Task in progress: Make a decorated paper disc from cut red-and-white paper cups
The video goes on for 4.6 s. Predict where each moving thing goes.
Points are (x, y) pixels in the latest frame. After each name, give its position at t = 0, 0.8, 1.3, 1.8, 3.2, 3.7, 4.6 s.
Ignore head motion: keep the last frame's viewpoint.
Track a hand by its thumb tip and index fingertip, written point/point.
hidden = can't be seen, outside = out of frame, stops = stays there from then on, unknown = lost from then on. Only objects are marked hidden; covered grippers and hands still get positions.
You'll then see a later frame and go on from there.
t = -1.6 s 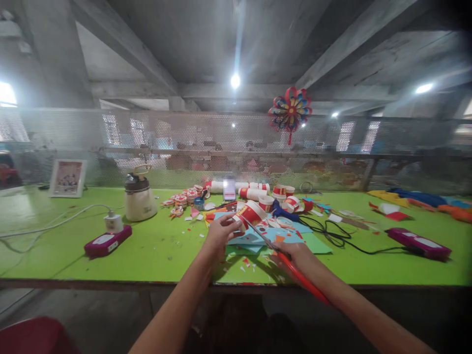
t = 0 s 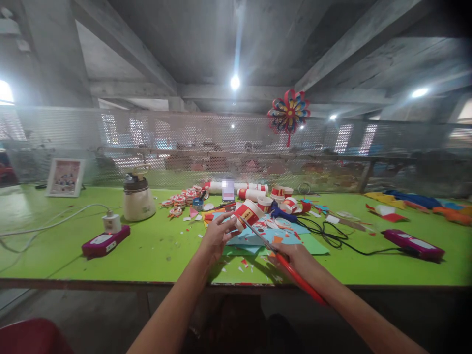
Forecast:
right hand: (272, 255)/(271, 261) (272, 255)/(271, 262) (271, 255)/(269, 261) (274, 257)/(272, 259) (279, 262)/(275, 268) (280, 265)/(272, 265) (276, 259)/(270, 261)

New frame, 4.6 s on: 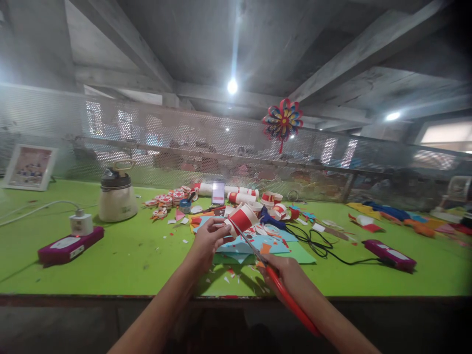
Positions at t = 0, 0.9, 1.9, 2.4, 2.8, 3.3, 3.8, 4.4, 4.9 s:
red-handled scissors: (268, 268) (267, 266) (268, 257) (272, 238) (261, 218) (278, 247) (259, 231) (264, 224) (259, 240)
red-and-white paper cup base: (229, 229) (228, 230) (221, 232) (225, 239) (224, 223) (221, 227) (221, 213) (225, 205) (224, 202)
red-and-white paper cup body: (243, 219) (236, 214) (234, 222) (245, 225) (235, 213) stops
left hand: (234, 226)/(227, 223) (234, 228)/(227, 221) (223, 220)/(226, 222) (230, 231)/(232, 219) (224, 215)/(226, 218) (222, 220)/(225, 221) (223, 207)/(224, 208) (229, 205)/(224, 198) (226, 198)/(222, 195)
right hand: (264, 269)/(257, 270) (264, 269)/(260, 276) (265, 261)/(265, 266) (261, 248)/(262, 248) (253, 215)/(253, 214) (273, 257)/(276, 257) (253, 235)/(254, 233) (258, 228)/(251, 227) (247, 238)/(245, 234)

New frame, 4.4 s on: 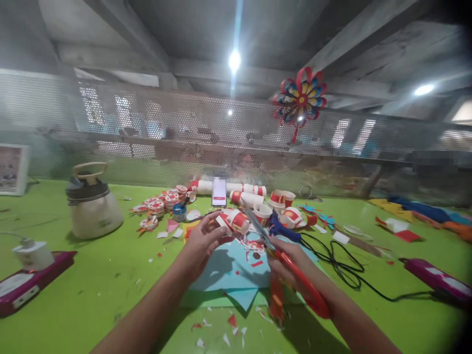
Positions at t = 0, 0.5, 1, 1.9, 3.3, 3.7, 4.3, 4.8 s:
red-handled scissors: (278, 254) (271, 279) (270, 281) (267, 280) stops
left hand: (229, 229)/(223, 213) (224, 221)/(220, 211) (227, 224)/(221, 213) stops
right hand: (269, 260)/(259, 255) (254, 276)/(252, 265) (256, 275)/(250, 266) (259, 279)/(249, 277) (259, 281)/(250, 274) (259, 280)/(247, 272) (259, 279)/(247, 272) (260, 281)/(247, 268)

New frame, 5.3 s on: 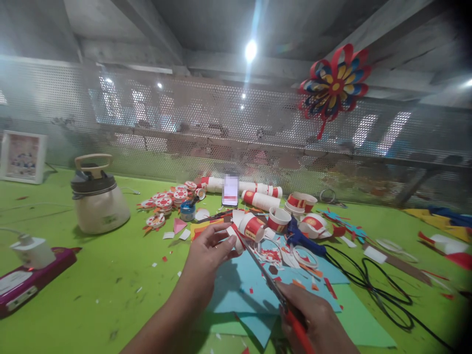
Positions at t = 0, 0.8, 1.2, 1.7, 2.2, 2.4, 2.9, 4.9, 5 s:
right hand: (278, 313)/(261, 294) (279, 313)/(263, 298) (281, 314)/(262, 293) (279, 315)/(262, 296) (281, 316)/(267, 300) (284, 315)/(264, 291) (287, 319)/(264, 300) (282, 314)/(263, 293) (285, 313)/(265, 293)

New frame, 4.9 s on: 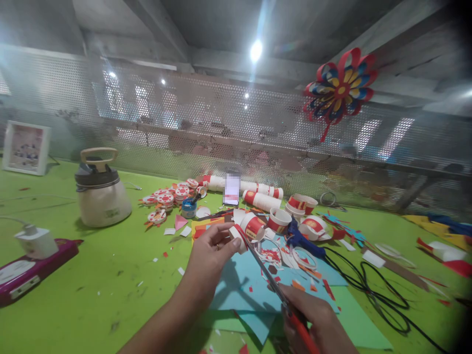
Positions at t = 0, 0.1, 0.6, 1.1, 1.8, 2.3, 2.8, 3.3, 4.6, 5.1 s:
left hand: (244, 239)/(239, 227) (244, 239)/(238, 227) (239, 229)/(235, 223) (243, 233)/(239, 226) (244, 236)/(240, 227) (245, 238)/(240, 228) (244, 238)/(237, 225) (245, 240)/(239, 228) (244, 238)/(237, 227) (243, 235)/(237, 224)
right hand: (281, 313)/(262, 291) (284, 312)/(265, 292) (285, 317)/(264, 298) (285, 315)/(264, 289) (287, 322)/(267, 304) (285, 317)/(266, 295) (286, 316)/(264, 290) (284, 314)/(262, 295) (283, 310)/(266, 297) (284, 312)/(266, 296)

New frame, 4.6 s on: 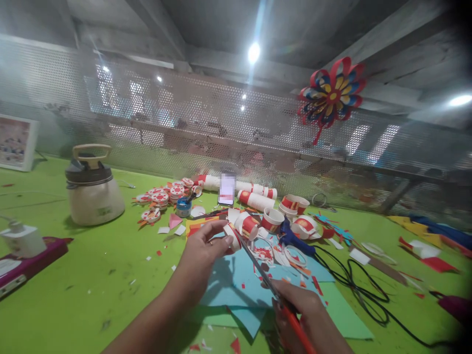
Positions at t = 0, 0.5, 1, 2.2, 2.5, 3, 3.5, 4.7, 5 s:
right hand: (273, 304)/(258, 292) (274, 307)/(258, 292) (276, 312)/(258, 305) (275, 311)/(255, 295) (275, 309)/(254, 290) (275, 311)/(259, 302) (275, 310)/(257, 296) (277, 311)/(257, 284) (271, 309)/(256, 287)

